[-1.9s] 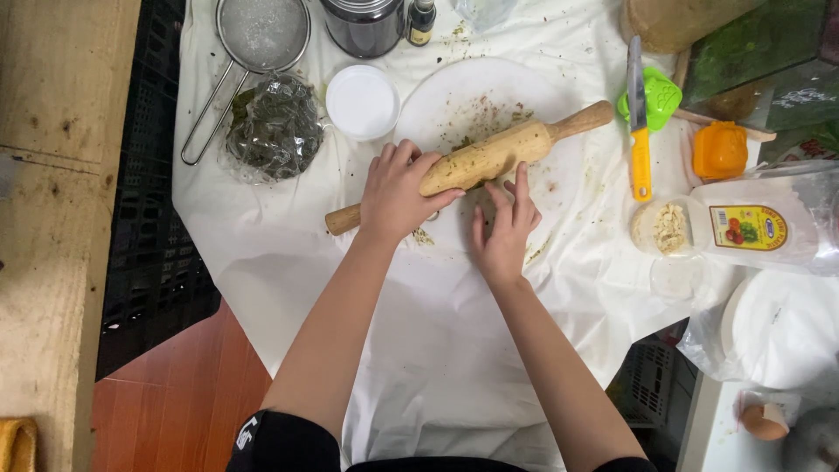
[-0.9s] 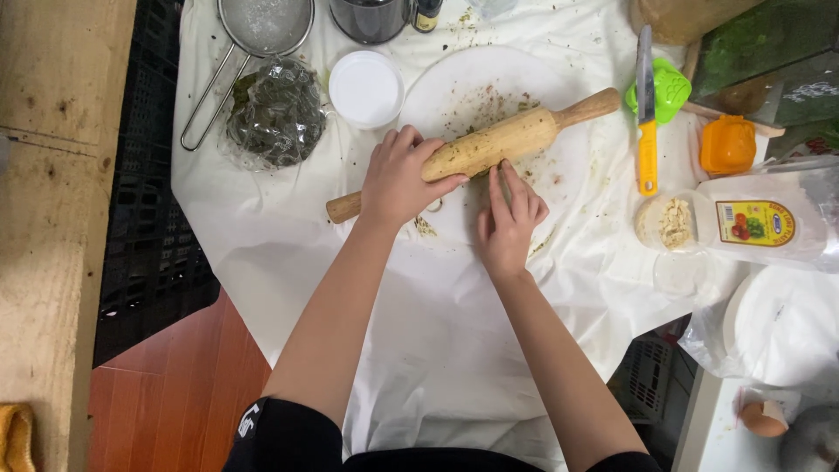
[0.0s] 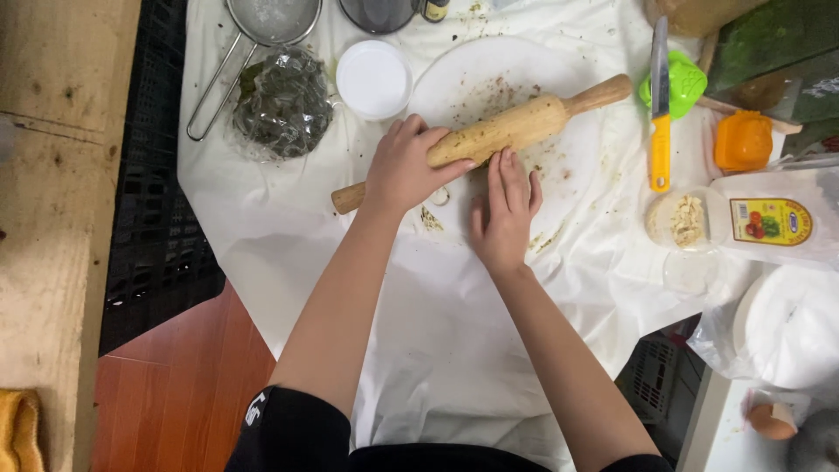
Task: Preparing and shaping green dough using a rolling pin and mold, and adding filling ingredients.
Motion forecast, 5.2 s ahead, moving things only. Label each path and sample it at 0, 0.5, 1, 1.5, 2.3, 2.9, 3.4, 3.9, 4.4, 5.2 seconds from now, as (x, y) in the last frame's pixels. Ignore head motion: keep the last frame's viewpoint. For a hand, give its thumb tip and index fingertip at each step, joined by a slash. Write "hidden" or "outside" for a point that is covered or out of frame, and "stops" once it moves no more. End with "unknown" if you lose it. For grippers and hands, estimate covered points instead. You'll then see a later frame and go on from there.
wooden rolling pin: (484, 142) (485, 136) (482, 134) (470, 121) (497, 161) (479, 185) (473, 165) (476, 136) (476, 127) (490, 165)
small piece of green dough: (486, 165) (495, 163) (496, 164) (486, 155) (505, 150) (519, 146) stops
left hand: (470, 168)/(446, 136) (470, 162)/(446, 133) (467, 153)/(441, 133) (456, 158)/(444, 104) (474, 198)/(475, 147) (473, 206)/(476, 160) (484, 135)/(467, 103) (488, 68)/(471, 35) (488, 37)/(470, 8) (500, 147)/(492, 98)
right hand: (483, 201)/(497, 156) (487, 183)/(525, 166) (496, 161)/(510, 154) (499, 166)/(501, 168) (607, 165)/(648, 132) (523, 200)/(546, 148) (546, 146)/(540, 122) (544, 96)/(543, 58) (541, 59)/(550, 21) (559, 158)/(574, 109)

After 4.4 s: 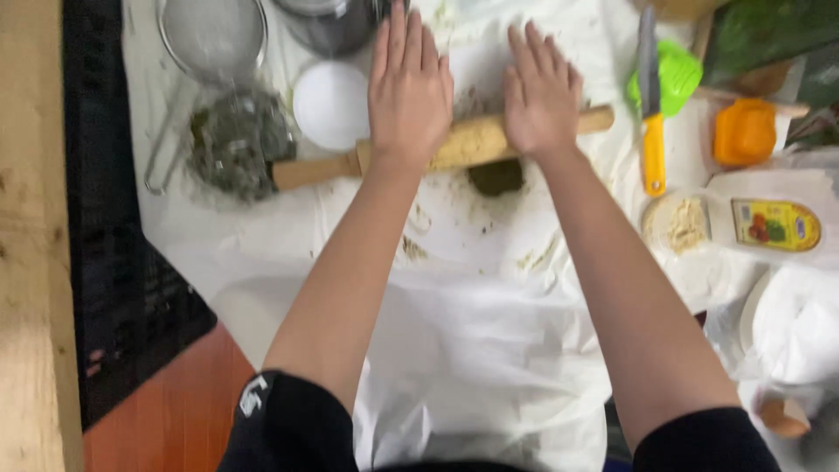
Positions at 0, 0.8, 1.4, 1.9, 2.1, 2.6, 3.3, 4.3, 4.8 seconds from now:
wooden rolling pin: (446, 147) (462, 193) (455, 195) (436, 129) (445, 126) (432, 126) stops
green plastic mold: (666, 79) (666, 79) (666, 79) (666, 79) (666, 79) (654, 78) (542, 153) (491, 155) (487, 175)
left hand: (446, 57)/(423, 24) (469, 181)/(456, 129) (470, 229)/(440, 189) (462, 154)/(418, 140) (468, 178)/(415, 112) (305, 195)/(310, 175) (327, 183)/(313, 164) (333, 188)/(318, 170) (375, 196)/(339, 168)
right hand: (509, 72)/(516, 28) (534, 189)/(547, 134) (568, 296)/(586, 249) (638, 238)/(668, 194) (668, 166)/(705, 115) (646, 100)/(678, 57) (555, 137)/(562, 130) (474, 154)/(525, 134) (523, 220)/(557, 182)

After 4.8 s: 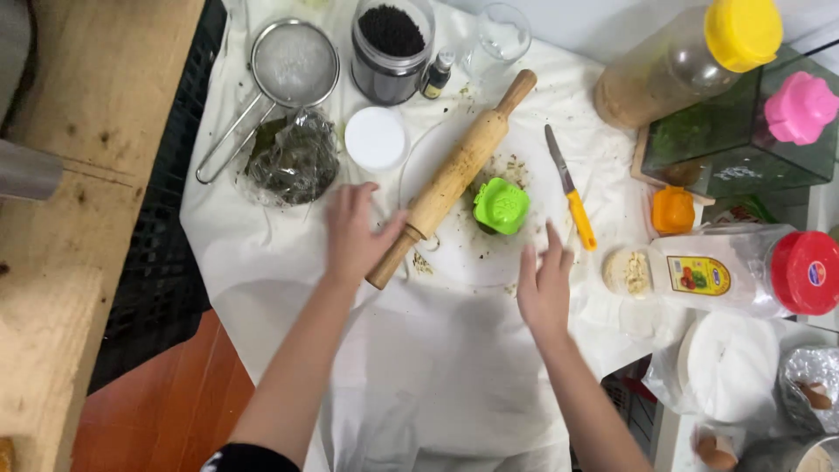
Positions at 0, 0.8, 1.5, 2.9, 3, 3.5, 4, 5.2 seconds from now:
wooden rolling pin: (455, 174) (623, 276) (675, 154) (696, 176) (726, 194) (727, 170) (525, 178) (495, 157)
left hand: (404, 216)/(377, 188) (514, 406)/(478, 319) (385, 391)/(369, 346) (383, 391)/(373, 345) (384, 387)/(375, 342) (377, 372)/(374, 331) (385, 256)/(391, 233) (443, 264)/(468, 231)
right hand: (526, 249)/(552, 223) (614, 271)/(646, 240) (678, 131)/(749, 113) (680, 147)/(797, 123) (732, 164)/outside (725, 142)/(811, 113) (482, 203)/(487, 155) (493, 233)/(491, 180)

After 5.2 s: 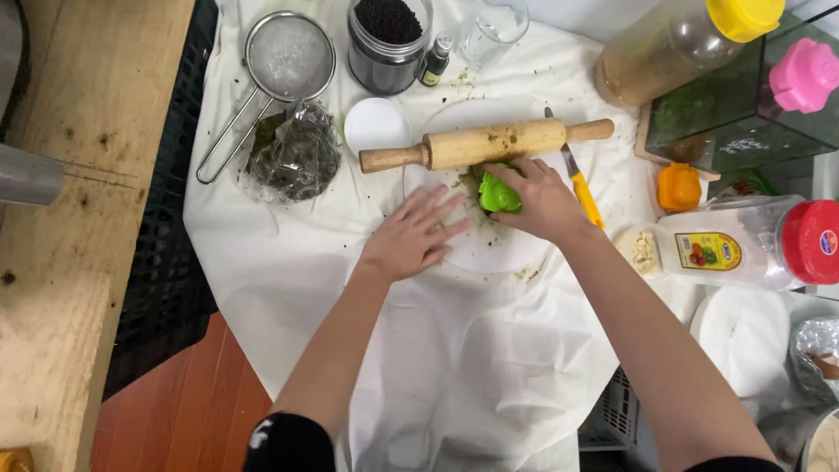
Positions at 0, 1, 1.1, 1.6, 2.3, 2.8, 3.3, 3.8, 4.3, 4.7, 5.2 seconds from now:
small piece of green dough: (487, 204) (487, 204) (487, 204) (487, 204) (487, 204) (492, 200) (485, 180) (485, 197) (481, 227) (492, 215) hidden
green plastic mold: (501, 190) (596, 205) (594, 202) (572, 187) (583, 197) stops
right hand: (495, 218)/(489, 166) (577, 224)/(601, 176) (572, 223)/(604, 174) (551, 205)/(575, 162) (507, 223)/(521, 200) (500, 203)/(517, 200) (481, 191)/(489, 175) (484, 222)/(504, 179) (479, 259)/(484, 214) (503, 237)/(498, 200) (469, 273)/(481, 229)

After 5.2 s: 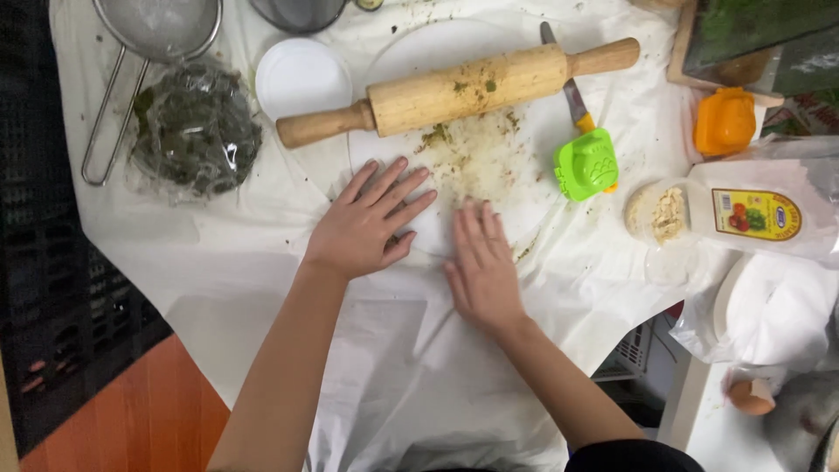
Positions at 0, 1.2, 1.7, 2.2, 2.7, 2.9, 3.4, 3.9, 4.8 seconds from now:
wooden rolling pin: (465, 90) (465, 90) (465, 90) (465, 3) (471, 5) (504, 9) (519, 206) (485, 225) (459, 119)
green plastic mold: (586, 164) (586, 164) (586, 164) (621, 172) (620, 173) (620, 174) (633, 177) (630, 165) (630, 165)
left hand: (412, 233)/(434, 193) (411, 237)/(431, 196) (419, 226)/(433, 185) (423, 47)/outside (405, 54)/outside (422, 62)/outside (436, 237)/(442, 194) (416, 241)/(439, 212) (423, 121)/(419, 69)
right hand: (447, 264)/(458, 212) (446, 190)/(486, 150) (537, 171)/(553, 134) (564, 192)/(590, 159) (576, 188)/(586, 159) (578, 189)/(587, 160) (601, 200)/(611, 188) (509, 190)/(508, 149) (472, 100)/(480, 39)

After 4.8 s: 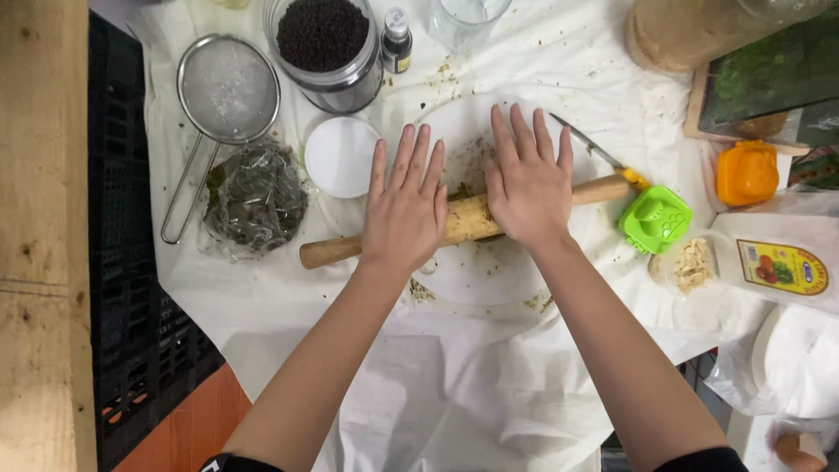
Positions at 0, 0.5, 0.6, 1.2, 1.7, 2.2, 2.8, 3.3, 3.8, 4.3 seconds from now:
wooden rolling pin: (468, 220) (487, 306) (485, 312) (487, 238) (480, 204) (490, 255) (499, 317) (447, 296) (429, 295) (425, 291)
small piece of green dough: (488, 237) (488, 237) (488, 237) (488, 237) (488, 237) (496, 234) (506, 231) (494, 223) (501, 223) (490, 224)
left hand: (445, 189)/(440, 141) (463, 284)/(449, 236) (462, 290)/(452, 242) (472, 197)/(443, 141) (448, 151)/(435, 126) (467, 233)/(453, 186) (494, 294)/(476, 239) (460, 284)/(433, 232) stops
right hand: (492, 166)/(499, 110) (515, 263)/(524, 218) (515, 265)/(525, 220) (492, 173)/(498, 118) (480, 114)/(483, 68) (504, 205)/(518, 143) (522, 262)/(537, 209) (507, 245)/(506, 225) (519, 229)/(528, 223) (508, 235)/(508, 226)

